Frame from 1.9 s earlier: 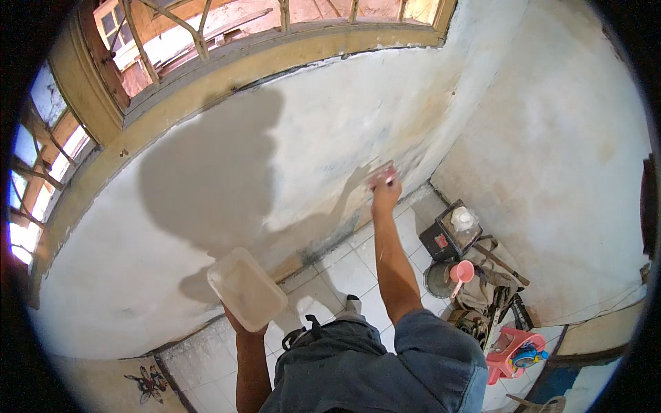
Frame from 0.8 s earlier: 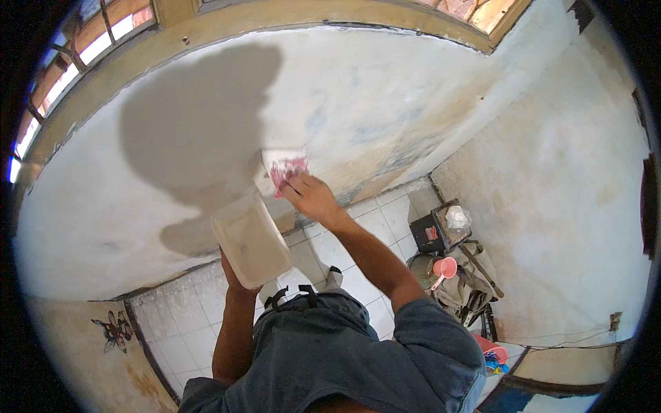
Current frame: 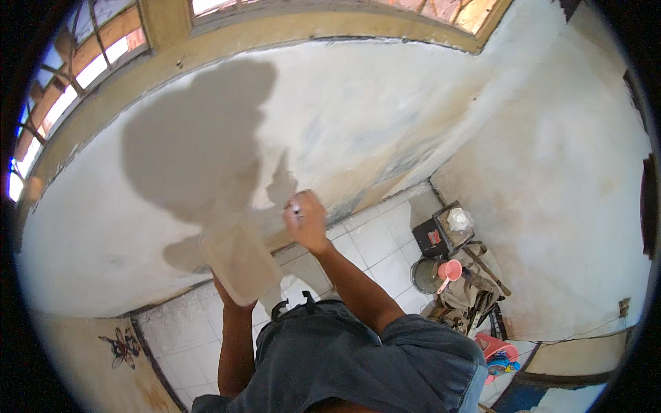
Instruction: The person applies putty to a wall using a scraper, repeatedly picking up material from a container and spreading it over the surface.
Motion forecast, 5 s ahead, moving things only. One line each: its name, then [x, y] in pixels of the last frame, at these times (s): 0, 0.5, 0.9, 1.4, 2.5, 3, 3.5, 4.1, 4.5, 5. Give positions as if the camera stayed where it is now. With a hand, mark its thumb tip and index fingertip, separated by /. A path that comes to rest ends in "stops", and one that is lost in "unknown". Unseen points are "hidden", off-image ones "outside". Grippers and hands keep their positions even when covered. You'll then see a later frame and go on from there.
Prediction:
white rectangular plastic putty container: [241, 259] [252, 253] [258, 250] [259, 247] [261, 247] [261, 250] [262, 253] [268, 254] [282, 251] [295, 246]
red plastic putty scraper: [294, 204] [345, 155] [395, 122] [367, 93] [357, 139] [280, 139] [384, 136] [310, 137] [419, 95] [411, 110]
left hand: [216, 262]/[229, 241] [223, 253]/[241, 236] [230, 252]/[251, 234] [229, 248]/[250, 232] [231, 248]/[251, 230] [232, 252]/[250, 235] [233, 253]/[249, 234] [240, 253]/[260, 237] [254, 248]/[273, 232] [266, 242]/[284, 226]
right hand: [290, 204]/[295, 206] [342, 176]/[342, 172] [391, 120]/[394, 123] [349, 116]/[357, 112] [353, 139]/[356, 142] [283, 167]/[285, 162] [385, 149]/[386, 149] [314, 151]/[316, 146] [410, 104]/[414, 103] [393, 122]/[397, 122]

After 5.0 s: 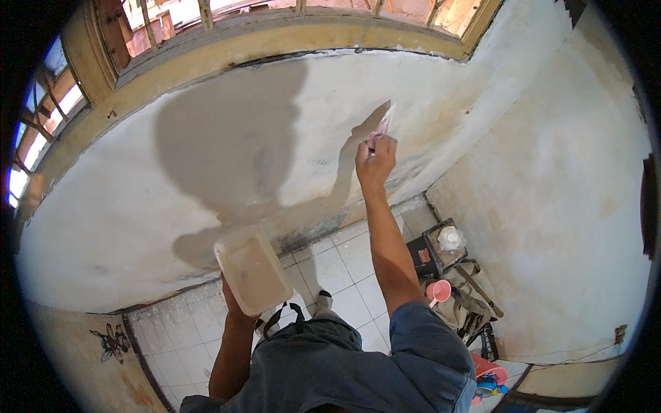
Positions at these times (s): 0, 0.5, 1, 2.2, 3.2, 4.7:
white rectangular plastic putty container: [253, 271] [254, 271] [234, 274] [210, 285] [214, 282] [219, 284]
red plastic putty scraper: [381, 127] [370, 179] [290, 225] [317, 203] [261, 213] [314, 123]
left hand: [223, 266]/[244, 250] [225, 267]/[246, 253] [205, 273]/[225, 257] [182, 283]/[202, 269] [185, 278]/[204, 263] [191, 277]/[210, 262]
right hand: [361, 141]/[364, 141] [365, 175]/[366, 180] [286, 222]/[286, 224] [310, 212]/[319, 209] [264, 236]/[270, 228] [304, 152]/[304, 149]

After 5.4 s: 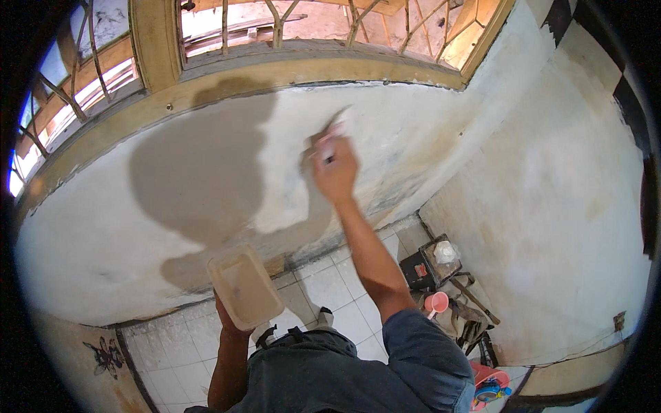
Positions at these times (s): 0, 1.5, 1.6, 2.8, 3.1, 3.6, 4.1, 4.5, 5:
white rectangular plastic putty container: [246, 288] [265, 281] [265, 280] [254, 289] [263, 272] [274, 265] [284, 264] [277, 266] [256, 276]
red plastic putty scraper: [334, 132] [245, 203] [252, 196] [219, 247] [301, 237] [285, 260] [285, 257] [296, 240] [310, 211]
left hand: [218, 281]/[238, 268] [234, 267]/[260, 257] [234, 268]/[260, 257] [225, 274]/[245, 258] [234, 261]/[258, 249] [247, 249]/[278, 241] [256, 251]/[287, 244] [245, 254]/[274, 246] [229, 268]/[250, 256]
right hand: [318, 150]/[324, 144] [253, 224]/[250, 217] [262, 222]/[260, 215] [230, 265]/[225, 256] [314, 234]/[323, 234] [298, 256]/[303, 251] [292, 257]/[301, 259] [310, 241]/[308, 239] [318, 217]/[316, 214]

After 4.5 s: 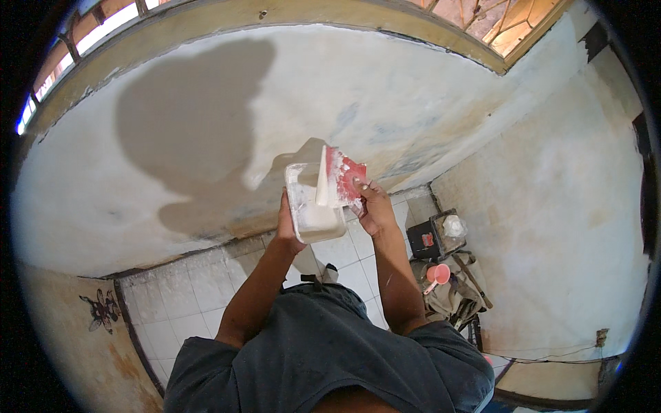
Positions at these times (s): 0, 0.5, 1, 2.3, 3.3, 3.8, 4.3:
white rectangular plastic putty container: [315, 203] [292, 213] [287, 218] [276, 220] [271, 226] [260, 229] [272, 226]
red plastic putty scraper: [342, 178] [353, 154] [381, 112] [384, 117] [384, 128] [341, 136] [459, 99]
left hand: [284, 188]/[314, 183] [265, 201]/[289, 192] [259, 205]/[286, 196] [252, 211]/[274, 201] [243, 219]/[266, 208] [233, 225]/[255, 211] [248, 222]/[266, 209]
right hand: [356, 180]/[353, 179] [360, 161]/[358, 158] [394, 121]/[390, 114] [396, 111]/[393, 111] [395, 142]/[395, 131] [357, 131]/[350, 126] [444, 107]/[452, 108]

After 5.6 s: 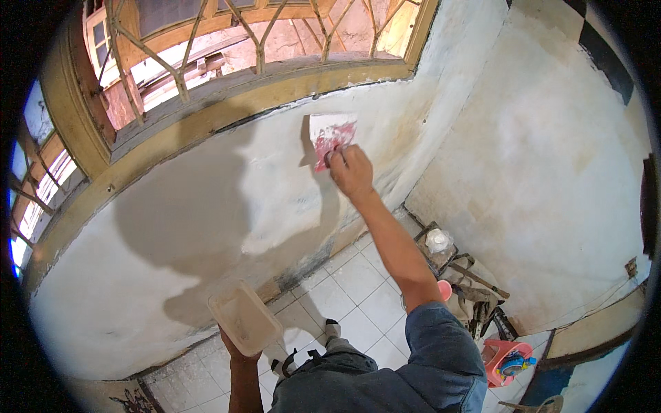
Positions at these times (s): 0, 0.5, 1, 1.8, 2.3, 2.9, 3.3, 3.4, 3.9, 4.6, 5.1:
white rectangular plastic putty container: [245, 318] [255, 306] [257, 308] [254, 310] [254, 315] [236, 322] [221, 330] [222, 329] [226, 329] [224, 329] [207, 347]
red plastic putty scraper: [333, 136] [382, 117] [353, 120] [329, 158] [388, 137] [346, 142] [205, 209] [215, 210] [286, 154] [226, 174] [232, 218]
left hand: [219, 317]/[236, 302] [230, 307]/[247, 292] [231, 307]/[248, 293] [229, 312]/[245, 294] [227, 316]/[244, 298] [211, 324]/[228, 308] [197, 331]/[211, 315] [198, 330]/[213, 315] [201, 332]/[217, 316] [199, 333]/[215, 316] [180, 346]/[194, 333]
right hand: [331, 163]/[332, 160] [365, 133]/[371, 130] [355, 151]/[355, 146] [332, 181]/[334, 173] [377, 152]/[379, 150] [333, 154]/[341, 156] [204, 225]/[206, 214] [221, 215]/[225, 196] [288, 178]/[285, 181] [230, 195]/[232, 194] [242, 236]/[243, 234]

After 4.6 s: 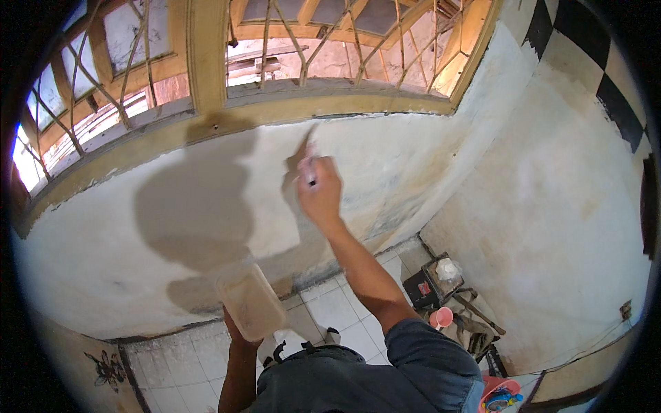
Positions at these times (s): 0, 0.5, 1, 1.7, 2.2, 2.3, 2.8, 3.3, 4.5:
white rectangular plastic putty container: [251, 300] [227, 316] [208, 321] [201, 320] [201, 318] [203, 318] [208, 319] [200, 324] [216, 327]
red plastic putty scraper: [310, 153] [293, 196] [241, 170] [278, 159] [301, 182] [335, 181] [202, 189] [363, 164] [393, 139]
left hand: [224, 300]/[244, 286] [198, 310]/[217, 299] [180, 316]/[198, 305] [175, 315]/[191, 305] [172, 315]/[192, 303] [174, 316]/[195, 303] [179, 317]/[196, 306] [173, 321]/[192, 310] [189, 321]/[209, 311]
right hand: [308, 171]/[311, 170] [298, 214]/[300, 212] [245, 192]/[248, 188] [278, 191]/[275, 188] [305, 202]/[303, 199] [335, 198]/[337, 197] [204, 206]/[199, 199] [350, 179]/[355, 179] [381, 155]/[386, 153]

